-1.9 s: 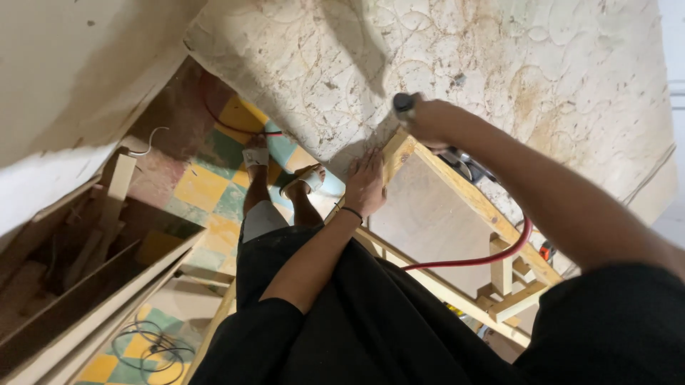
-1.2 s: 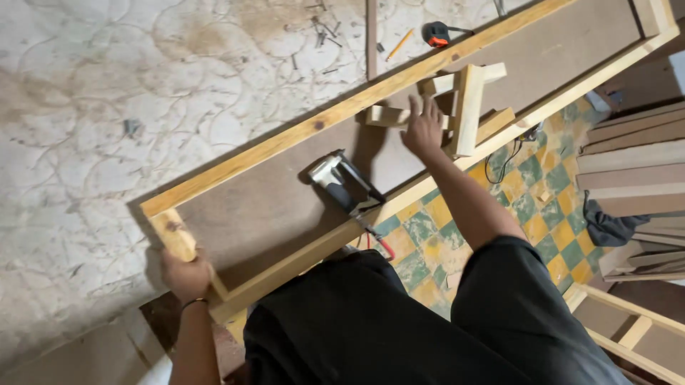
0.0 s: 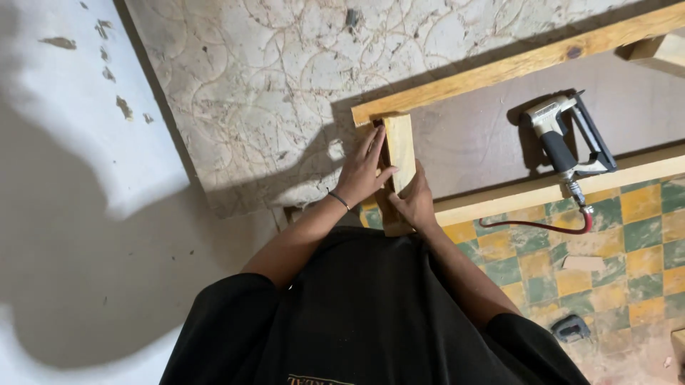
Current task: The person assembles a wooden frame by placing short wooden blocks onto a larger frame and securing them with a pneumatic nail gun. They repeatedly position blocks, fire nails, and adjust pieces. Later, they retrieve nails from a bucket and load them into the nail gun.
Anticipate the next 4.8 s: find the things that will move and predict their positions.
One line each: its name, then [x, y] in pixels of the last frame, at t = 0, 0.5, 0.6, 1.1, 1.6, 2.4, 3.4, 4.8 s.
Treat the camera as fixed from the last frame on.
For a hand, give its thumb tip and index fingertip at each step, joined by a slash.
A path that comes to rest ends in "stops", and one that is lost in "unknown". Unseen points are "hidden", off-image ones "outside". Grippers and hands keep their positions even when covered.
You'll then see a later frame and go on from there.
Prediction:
pneumatic nail gun with red hose: [565, 134] [565, 134] [565, 134] [565, 134] [519, 139] [395, 244] [411, 248] [423, 109]
short pale wooden block: [399, 155] [392, 166] [395, 169] [397, 180] [391, 177] [400, 177] [394, 167] [408, 173]
left hand: [398, 165]/[384, 125] [384, 184]/[407, 157] [384, 179]/[406, 158] [385, 190]/[412, 185] [379, 190]/[405, 185] [388, 186]/[411, 185] [386, 193]/[408, 179] [420, 172]/[416, 157]
right hand: [390, 193]/[417, 157] [389, 185]/[411, 157] [395, 185]/[413, 158] [427, 198]/[442, 184] [520, 163]/[530, 158] [391, 238]/[407, 253] [406, 241]/[432, 250] [443, 121]/[414, 96]

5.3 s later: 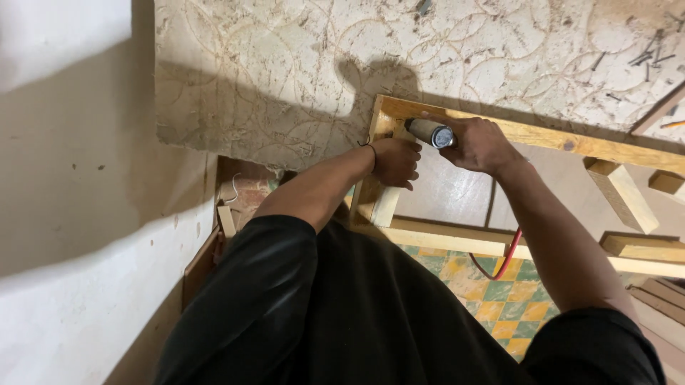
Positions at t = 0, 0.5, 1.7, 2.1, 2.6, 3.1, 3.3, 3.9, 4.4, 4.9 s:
pneumatic nail gun with red hose: [431, 133] [399, 234] [394, 165] [400, 142] [467, 279] [638, 281] outside outside stops
short pale wooden block: [393, 184] [392, 177] [400, 172] stops
short orange-toned wooden block: hidden hidden hidden hidden [639, 238] [639, 238] [639, 238] [641, 236] [684, 239] outside
short pale wooden block: [623, 196] [623, 196] [623, 196] [623, 196] [623, 196] [623, 196] [631, 196] [557, 182] stops
short pale wooden block: [669, 184] [669, 184] [669, 184] [669, 184] [669, 184] [669, 184] [669, 184] [670, 182] [581, 202] [581, 202]
left hand: [410, 191]/[403, 176] [354, 167]/[418, 153] [371, 92]/[394, 96] [390, 73]/[405, 68] [472, 255]/[484, 242] [612, 251]/[646, 237] [604, 212]/[643, 199] [665, 196]/[678, 176] [660, 245]/[614, 239] outside
right hand: [443, 154]/[435, 128] [396, 248]/[401, 244] [379, 173]/[395, 171] [388, 162]/[400, 159] [463, 296]/[488, 282] [635, 299]/[674, 292] outside [672, 243]/[674, 235] outside outside

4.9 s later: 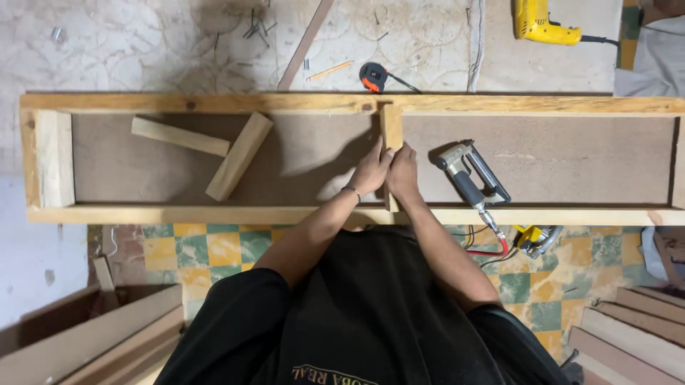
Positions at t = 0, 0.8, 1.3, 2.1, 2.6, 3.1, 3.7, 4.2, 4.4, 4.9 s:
short orange-toned wooden block: [393, 150] [390, 150] [392, 155] [391, 161] [395, 155] [393, 156] [388, 181] [395, 155] stops
short pale wooden block: [239, 156] [239, 156] [309, 124] [421, 158] [413, 222] [403, 231] [384, 131] [426, 164] [416, 166] [509, 117]
left hand: [393, 150]/[381, 138] [387, 152]/[379, 138] [311, 144]/[297, 123] [388, 170]/[382, 156] [398, 162]/[385, 163] [391, 154]/[383, 163] [398, 190]/[385, 170] [392, 171]/[375, 149] [394, 169]/[382, 141] [395, 176]/[382, 149]
right hand: [385, 152]/[400, 140] [381, 157]/[400, 132] [377, 176]/[404, 136] [432, 191]/[435, 154] [418, 258]/[416, 233] [404, 259]/[407, 235] [378, 142]/[380, 142] [431, 162]/[438, 151] [423, 166]/[429, 156] [446, 193]/[466, 160]

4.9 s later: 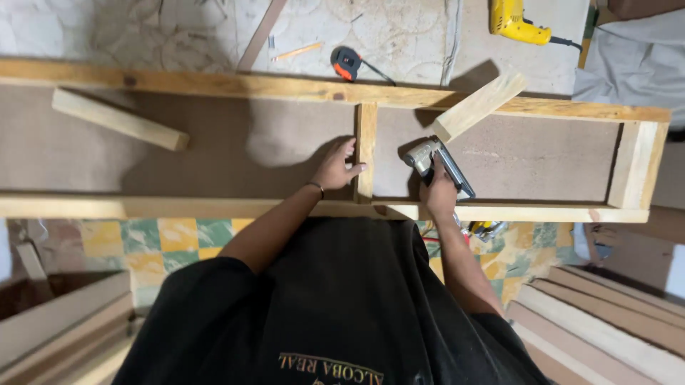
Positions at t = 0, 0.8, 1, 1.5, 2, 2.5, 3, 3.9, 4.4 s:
pneumatic nail gun with red hose: [439, 166] [404, 98] [402, 101] [401, 96] [397, 98] [392, 203] [393, 194] [393, 194] [313, 152]
short orange-toned wooden block: [366, 152] [371, 139] [370, 138] [373, 134] [365, 144] [365, 147] [363, 144] [363, 150] [363, 150]
short pale wooden block: [120, 120] [120, 120] [120, 120] [120, 120] [120, 120] [120, 120] [120, 120] [120, 120] [58, 137]
left hand: [365, 170]/[352, 141] [382, 135]/[347, 104] [377, 141]/[355, 102] [381, 138]/[358, 101] [367, 194]/[355, 170] [365, 186]/[352, 186] [362, 185]/[349, 179] [231, 171]/[217, 156] [130, 127]/[137, 111]
right hand: [414, 189]/[434, 157] [413, 112]/[419, 104] [412, 114]/[419, 106] [408, 112]/[416, 104] [408, 122]/[414, 116] [395, 219]/[394, 211] [396, 213]/[405, 210] [390, 210]/[393, 205] [225, 167]/[257, 144]

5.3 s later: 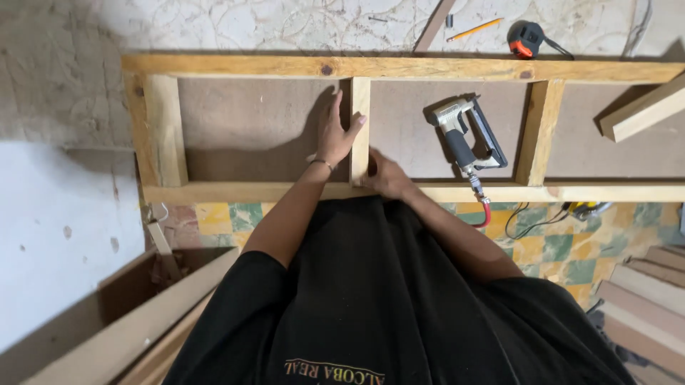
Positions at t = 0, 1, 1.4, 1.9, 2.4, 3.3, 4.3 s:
pneumatic nail gun with red hose: [468, 134] [467, 126] [413, 179] [390, 195] [384, 194] [391, 77] [423, 100]
left hand: [365, 116]/[342, 94] [365, 138]/[349, 114] [370, 149]/[349, 117] [371, 151]/[351, 118] [371, 146]/[353, 117] [373, 131]/[352, 106] [371, 130]/[347, 99]
right hand: [357, 176]/[366, 152] [448, 150]/[464, 115] [418, 195]/[407, 171] [396, 208]/[373, 181] [384, 211]/[371, 183] [392, 96]/[409, 85] [408, 110]/[422, 110]

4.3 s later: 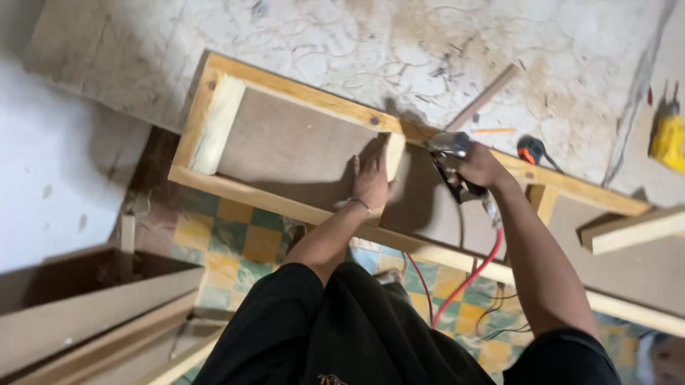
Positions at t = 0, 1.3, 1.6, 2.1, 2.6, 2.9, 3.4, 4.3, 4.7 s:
pneumatic nail gun with red hose: [455, 160] outside stops
short pale wooden block: [390, 171] [404, 187] stops
short pale wooden block: [637, 230] [658, 254] outside [671, 270] [659, 266] [649, 265] [670, 270] [679, 273] [681, 278]
left hand: [394, 179]/[382, 146] [643, 283]/[632, 254] [683, 294]/[669, 265] [661, 286]/[654, 262] [654, 283]/[642, 263] [650, 275]/[633, 265] outside/[672, 261] outside/[649, 259] outside/[659, 260]
right hand: [443, 164]/[451, 169] [641, 292]/[652, 270] [650, 320]/[664, 281] [641, 316]/[655, 281] [625, 309]/[651, 283] [622, 309]/[639, 291] [622, 313]/[628, 316] [659, 321]/[660, 305] outside

